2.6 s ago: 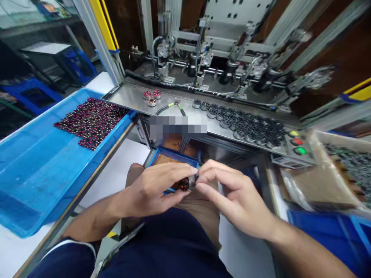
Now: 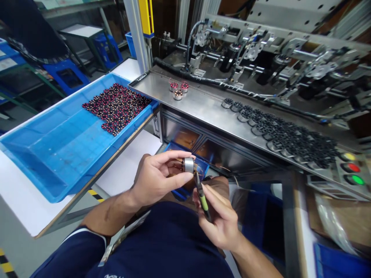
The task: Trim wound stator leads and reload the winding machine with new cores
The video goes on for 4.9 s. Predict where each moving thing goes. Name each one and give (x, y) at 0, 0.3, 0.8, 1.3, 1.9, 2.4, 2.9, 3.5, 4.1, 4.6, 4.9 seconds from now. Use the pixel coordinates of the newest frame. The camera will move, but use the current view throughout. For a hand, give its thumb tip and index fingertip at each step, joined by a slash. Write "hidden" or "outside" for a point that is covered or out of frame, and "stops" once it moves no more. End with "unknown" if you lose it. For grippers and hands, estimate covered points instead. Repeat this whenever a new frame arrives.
copper-wound stator: (188, 165) (186, 167) (188, 170) (192, 175) (189, 173) (191, 175) (189, 177) (189, 177) (158, 163) (87, 129) (99, 123)
green-handled cutting pliers: (202, 198) (203, 201) (202, 196) (204, 195) (219, 194) (216, 214) (211, 210) (212, 204) (211, 179) (199, 98) (197, 100)
left hand: (192, 178)/(193, 156) (187, 170)/(191, 157) (187, 175)/(195, 163) (190, 182)/(198, 168) (187, 185)/(190, 158) (183, 183)/(194, 173) (184, 184)/(194, 168) (183, 181)/(196, 168) (159, 174)/(150, 149) (89, 120)/(88, 119) (101, 118)/(99, 116)
right hand: (200, 210)/(198, 184) (200, 213)/(197, 184) (201, 210)/(198, 182) (201, 209)/(200, 179) (213, 206)/(214, 177) (221, 250)/(214, 202) (216, 249)/(210, 198) (212, 229)/(205, 191) (211, 199)/(206, 171) (195, 102)/(203, 98) (194, 102)/(202, 101)

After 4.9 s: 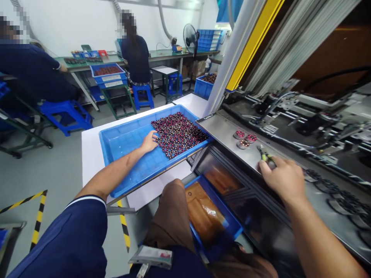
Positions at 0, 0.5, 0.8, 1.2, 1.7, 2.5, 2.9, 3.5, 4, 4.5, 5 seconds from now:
green-handled cutting pliers: (265, 158) (266, 157) (269, 160) (274, 161) (280, 168) stops
copper-wound stator: (243, 144) (243, 144) (243, 144) (250, 146) (286, 244) outside outside outside outside outside outside
left hand: (160, 137)/(159, 134) (184, 137)/(184, 123) (251, 144)/(248, 138) (257, 152)/(256, 135) (274, 248)/(304, 238) outside outside/(345, 273) outside/(326, 272) outside outside outside
right hand: (262, 159)/(270, 160) (265, 162)/(270, 163) (263, 164)/(271, 163) (265, 163)/(272, 160) outside/(288, 274) outside outside outside outside outside outside

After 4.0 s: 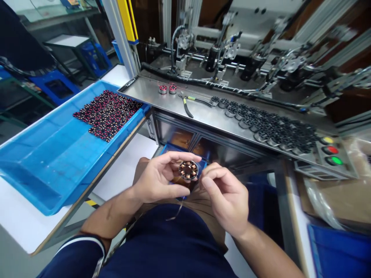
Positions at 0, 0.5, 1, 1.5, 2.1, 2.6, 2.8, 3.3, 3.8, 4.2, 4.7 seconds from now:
copper-wound stator: (188, 171) (189, 180) (190, 181) (185, 176) (185, 180) (186, 179) (188, 184) (193, 185) (194, 180) stops
left hand: (191, 196)/(195, 160) (194, 187)/(197, 168) (194, 188)/(198, 170) (190, 188)/(191, 163) (187, 193)/(192, 170) (189, 190)/(194, 168) (193, 199)/(197, 175) (200, 203)/(202, 174) (203, 206)/(194, 162) (189, 189)/(197, 171) (182, 190)/(180, 173)
right hand: (203, 177)/(204, 186) (205, 173)/(202, 181) (205, 170)/(203, 177) (199, 181)/(200, 188) (199, 186)/(197, 180) (199, 194)/(198, 194) (196, 197)/(200, 179) (202, 194)/(198, 197) (208, 186)/(204, 187) (209, 180)/(205, 186) (210, 175)/(207, 184)

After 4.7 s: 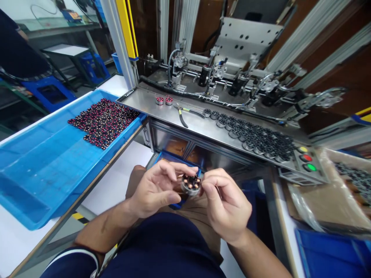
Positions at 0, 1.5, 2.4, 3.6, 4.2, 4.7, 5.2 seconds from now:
copper-wound stator: (191, 184) (187, 185) (195, 191) (177, 185) (174, 178) (180, 174) (185, 180)
left hand: (179, 196)/(177, 180) (189, 200)/(181, 169) (193, 195)/(192, 184) (167, 191)/(168, 166) (168, 197)/(166, 163) (179, 188)/(191, 166) (186, 194)/(185, 171)
right hand: (204, 181)/(201, 190) (197, 178)/(195, 193) (203, 203)/(211, 182) unknown

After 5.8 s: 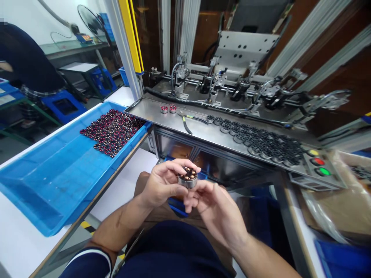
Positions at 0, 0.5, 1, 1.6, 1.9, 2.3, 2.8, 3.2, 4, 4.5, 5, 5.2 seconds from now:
green-handled cutting pliers: (188, 120) (188, 120) (188, 120) (188, 120) (188, 120) (188, 120) (188, 120) (186, 119) (199, 201) (194, 202) stops
copper-wound stator: (188, 177) (200, 186) (199, 185) (194, 191) (189, 203) (185, 193) (165, 169) (157, 165) (177, 168) (177, 173) (177, 177) (177, 179)
left hand: (188, 193)/(184, 175) (201, 210)/(198, 173) (199, 200)/(201, 174) (191, 195)/(207, 182) (188, 210)/(204, 197) (185, 199)/(196, 185) (168, 180)/(168, 161) (159, 168)/(159, 159) (182, 178)/(179, 159) (183, 182)/(182, 164) (178, 183)/(180, 170) (178, 185)/(180, 171)
right hand: (210, 184)/(190, 190) (198, 193)/(205, 178) (208, 192)/(208, 195) (210, 202)/(212, 200) (217, 198)/(208, 201) (195, 208)/(196, 199) (187, 129)/(194, 114) (184, 126)/(189, 120) (195, 213)/(193, 191) (193, 213)/(186, 188) (195, 218)/(188, 189) (195, 217)/(187, 190)

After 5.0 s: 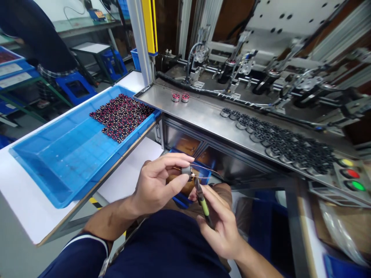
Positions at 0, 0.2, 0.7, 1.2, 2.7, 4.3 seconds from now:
green-handled cutting pliers: (202, 202) (202, 202) (202, 199) (206, 191) (209, 208) (199, 110)
left hand: (186, 179)/(190, 165) (186, 181)/(191, 167) (185, 185)/(192, 173) (184, 186)/(192, 175) (178, 182)/(187, 166) unknown
right hand: (200, 216)/(196, 186) (200, 216)/(195, 187) (200, 210)/(197, 182) (204, 204)/(201, 179) (210, 238)/(196, 194) (196, 113)/(204, 109)

